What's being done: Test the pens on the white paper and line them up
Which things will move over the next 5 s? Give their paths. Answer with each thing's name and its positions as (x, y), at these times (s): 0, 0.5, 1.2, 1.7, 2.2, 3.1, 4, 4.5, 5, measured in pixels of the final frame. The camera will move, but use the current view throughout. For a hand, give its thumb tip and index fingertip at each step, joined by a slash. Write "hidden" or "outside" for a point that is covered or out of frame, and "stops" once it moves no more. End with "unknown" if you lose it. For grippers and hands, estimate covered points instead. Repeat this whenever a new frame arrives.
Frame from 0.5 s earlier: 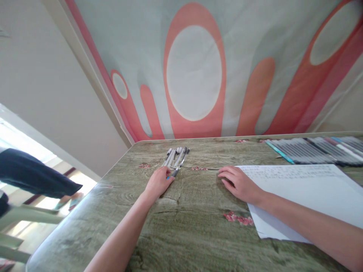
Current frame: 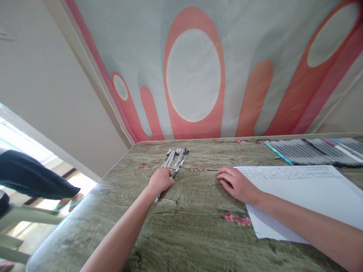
pen front section with dark grip, white tip and refill: (174, 174) (172, 169) (199, 170) (197, 170) (195, 170) (197, 163) (198, 163) hidden hidden
left hand: (170, 180)/(171, 177) (171, 174)/(170, 175) (206, 174)/(205, 172) (204, 176)/(202, 169) (202, 168)/(201, 168) (200, 162)/(200, 161) (200, 160)/(201, 163) unknown
right hand: (224, 181)/(217, 179) (224, 182)/(218, 180) (198, 160)/(196, 159) (170, 172)/(170, 172) (199, 155)/(195, 154) (208, 162)/(207, 164) (203, 163)/(204, 162) (170, 178)/(171, 177) (172, 177)/(169, 176)

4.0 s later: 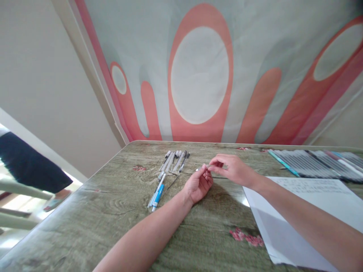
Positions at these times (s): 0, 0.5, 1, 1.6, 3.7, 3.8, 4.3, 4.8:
blue pen barrel: (159, 195) (159, 195) (159, 195) (159, 195) hidden hidden hidden (192, 179)
right hand: (211, 169)/(211, 168) (171, 184)/(171, 183) (174, 183)/(170, 182) (213, 179)/(209, 176) unknown

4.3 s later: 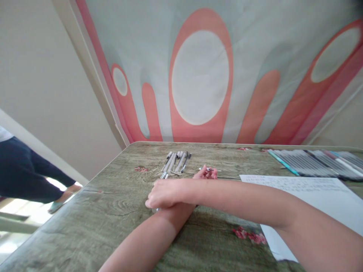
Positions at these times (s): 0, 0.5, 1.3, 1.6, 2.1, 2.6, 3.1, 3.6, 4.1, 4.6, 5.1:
pen front section with dark grip, white tip and refill: (207, 169) (207, 169) (208, 168) (208, 168) (211, 171) (210, 171) (210, 171) (210, 173) (211, 172) (217, 177) (218, 176)
blue pen barrel: hidden (196, 178) (235, 182) (241, 200) stops
small white pen part: hidden hidden (191, 159) (191, 159) (191, 159) (191, 159) (191, 159) (203, 162) (219, 167) (222, 172) (223, 171)
small black pen part: hidden hidden (252, 160) (251, 161) (251, 163) (224, 160) (209, 158) hidden hidden hidden hidden
left hand: (205, 166)/(210, 170) (202, 167)/(214, 171) (205, 166)/(208, 168) (205, 166)/(209, 168) (209, 168)/(213, 169) (207, 167)/(212, 169) (206, 166)/(213, 170) (207, 168)/(212, 170) (208, 168)/(212, 171) (216, 172)/(219, 173) (216, 171)/(220, 173)

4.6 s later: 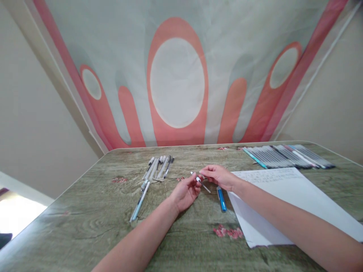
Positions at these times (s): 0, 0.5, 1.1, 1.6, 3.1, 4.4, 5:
pen front section with dark grip, white tip and refill: (198, 180) (199, 179) (197, 177) (199, 179) (199, 179) (216, 194) (212, 191)
small white pen part: (201, 175) (201, 175) (200, 172) (202, 173) (211, 172) hidden hidden
left hand: (196, 175)/(200, 176) (196, 174)/(201, 176) (194, 173)/(199, 172) (195, 174)/(201, 174) (195, 174)/(201, 174) (212, 188)/(219, 189) (209, 185)/(215, 185)
right hand: (201, 172)/(201, 174) (201, 172)/(201, 175) (210, 174)/(211, 174) (209, 171)/(207, 167) (209, 170)/(208, 165) (220, 179)/(219, 178) (215, 181)/(215, 179)

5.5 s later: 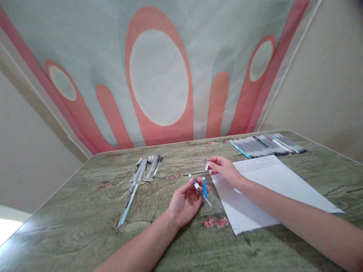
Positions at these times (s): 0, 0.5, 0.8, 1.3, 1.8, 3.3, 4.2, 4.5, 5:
pen front section with dark grip, white tip and refill: (197, 186) (188, 179) (188, 179) (188, 179) (188, 179) (186, 172) (194, 165) stops
blue pen barrel: (205, 188) (194, 180) (195, 181) (198, 185) (208, 178) (201, 178) (207, 170) stops
small white pen part: (207, 167) (198, 188) hidden hidden hidden hidden hidden hidden hidden
left hand: (193, 180)/(198, 180) (185, 176)/(189, 174) (185, 177)/(190, 175) (185, 176)/(189, 174) (185, 175)/(189, 175) (187, 172)/(190, 169) (197, 167)/(199, 163) (198, 167)/(200, 164) (199, 168)/(201, 165)
right hand: (208, 163)/(207, 162) (204, 192)/(197, 190) (204, 194)/(195, 193) (201, 190)/(194, 183) (204, 180)/(200, 175) (201, 181)/(199, 179) (206, 172)/(204, 171) stops

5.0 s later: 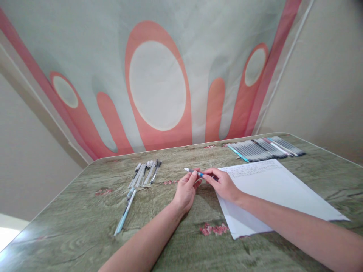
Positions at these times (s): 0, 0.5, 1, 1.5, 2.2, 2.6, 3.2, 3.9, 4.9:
right hand: (205, 177)/(202, 176) (205, 180)/(203, 176) (205, 179)/(201, 177) (204, 175)/(205, 183) (206, 173)/(205, 183) (205, 178)/(204, 175) (207, 174)/(210, 187) (208, 173)/(207, 184) (205, 177)/(205, 181)

